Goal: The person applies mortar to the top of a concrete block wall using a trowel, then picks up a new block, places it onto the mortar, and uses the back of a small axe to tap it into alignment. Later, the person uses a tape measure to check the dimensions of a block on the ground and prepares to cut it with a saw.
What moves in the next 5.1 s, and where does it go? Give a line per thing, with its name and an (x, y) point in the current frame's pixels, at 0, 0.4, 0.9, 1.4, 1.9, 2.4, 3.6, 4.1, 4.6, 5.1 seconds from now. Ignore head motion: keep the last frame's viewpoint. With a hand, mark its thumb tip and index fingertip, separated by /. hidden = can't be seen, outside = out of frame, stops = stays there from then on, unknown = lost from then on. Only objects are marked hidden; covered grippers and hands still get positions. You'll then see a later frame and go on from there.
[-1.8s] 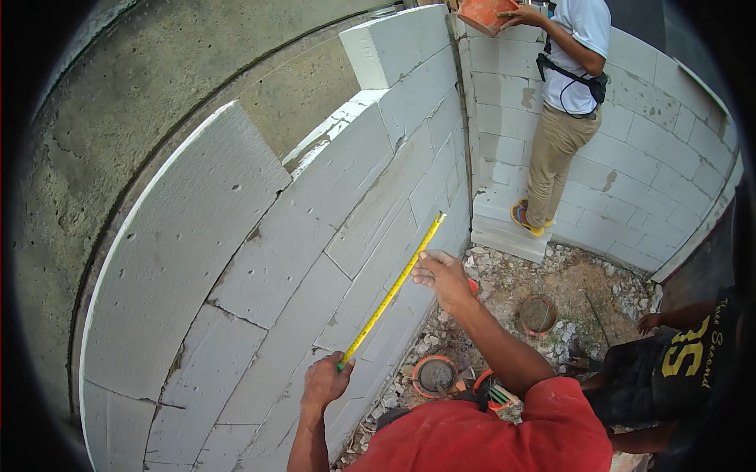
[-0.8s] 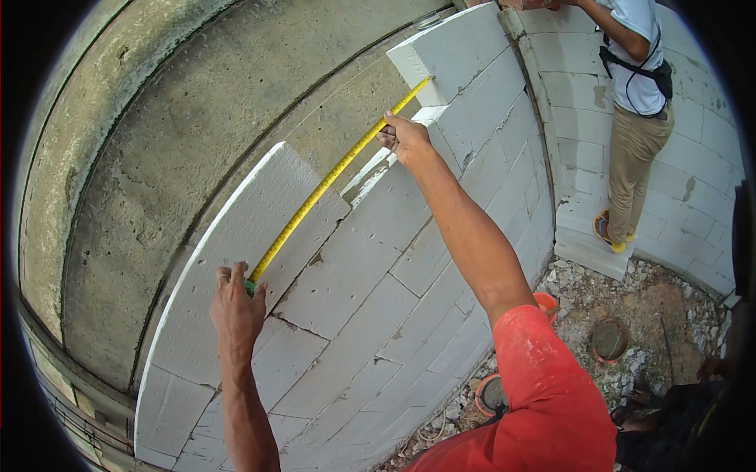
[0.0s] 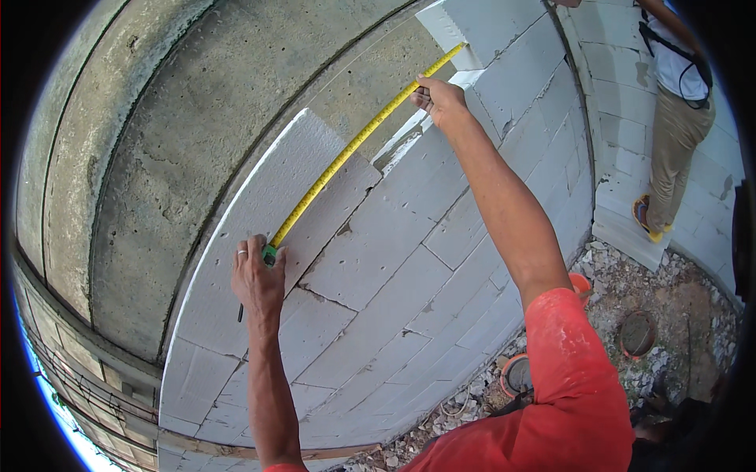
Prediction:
green tape measure with yellow blade: (269, 254) (268, 252) (273, 250) (289, 253) (447, 434) outside outside outside outside outside
hand saw with orange handle: hidden hidden hidden hidden hidden hidden (562, 405) (545, 436) (547, 454) (415, 456)
left hand: (282, 250)/(264, 239) (279, 250)/(262, 238) (282, 248)/(266, 237) (293, 259)/(274, 238) (448, 431)/(439, 420) outside outside outside outside outside
right hand: (418, 74)/(419, 78) (417, 76)/(417, 81) (419, 77)/(419, 82) (430, 81)/(433, 84) (440, 365)/(446, 364) (429, 457)/(437, 456) (552, 438)/(559, 436) (538, 461)/(544, 464) (539, 459)/(547, 460) (418, 456)/(418, 457)

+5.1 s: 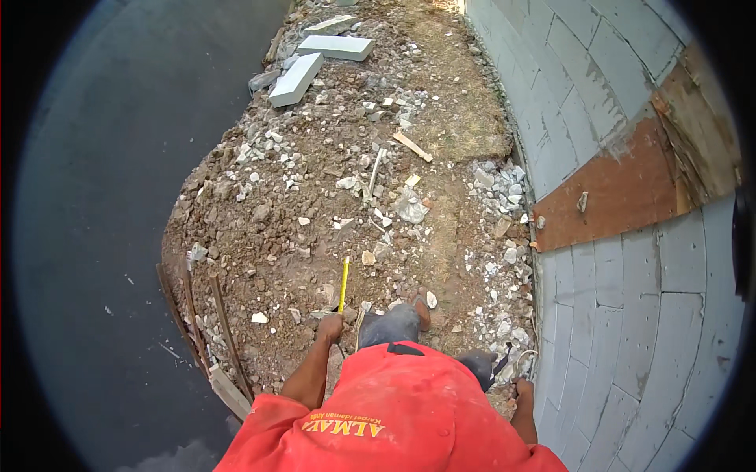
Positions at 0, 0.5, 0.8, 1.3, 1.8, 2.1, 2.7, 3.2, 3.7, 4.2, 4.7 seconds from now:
green tape measure with yellow blade: (339, 315) (334, 213) (340, 117) (374, 67) (372, 63) (401, 63) (384, 29) outside outside (345, 8) (345, 13)
hand saw with orange handle: (515, 371) (498, 149) (428, 52) (409, 22) (410, 12) (392, 6) outside outside outside outside outside
left hand: (342, 310)/(339, 319) (334, 200)/(340, 212) (335, 103)/(344, 118) (370, 60)/(375, 67) (366, 62)/(373, 63) (392, 63)/(396, 65) (382, 27)/(385, 30) outside outside (344, 6)/(345, 9) (344, 12)/(345, 14)
right hand: (512, 375)/(512, 376) (499, 165)/(498, 168) (430, 68)/(426, 73) (425, 31)/(429, 31) (413, 16)/(418, 16) (399, 9)/(406, 9) outside/(392, 1) outside outside outside outside

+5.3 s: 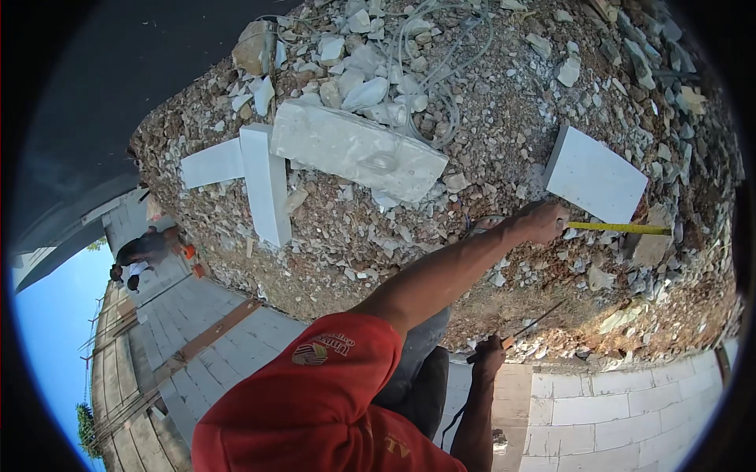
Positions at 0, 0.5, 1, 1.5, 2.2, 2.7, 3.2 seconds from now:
green tape measure with yellow blade: (563, 224) (325, 305) (304, 345) (276, 318) (286, 254) (289, 236) (257, 252)
hand saw with orange handle: (523, 329) (510, 332) (384, 254) (335, 217) (247, 71) (258, 65) (257, 126)
long white concrete block: (265, 185) (265, 185) (265, 185) (265, 185) (270, 185) (281, 183) (257, 215)
left hand: (559, 225)/(558, 224) (326, 305)/(327, 302) (302, 339)/(304, 335) (271, 304)/(276, 301) (274, 236)/(288, 235) (282, 221)/(287, 223) (252, 242)/(254, 239)
right hand: (494, 333)/(490, 340) (472, 330)/(475, 333) (363, 300)/(380, 298) (325, 237)/(342, 229) (271, 112)/(284, 102) (281, 106)/(294, 92) (272, 168)/(287, 162)

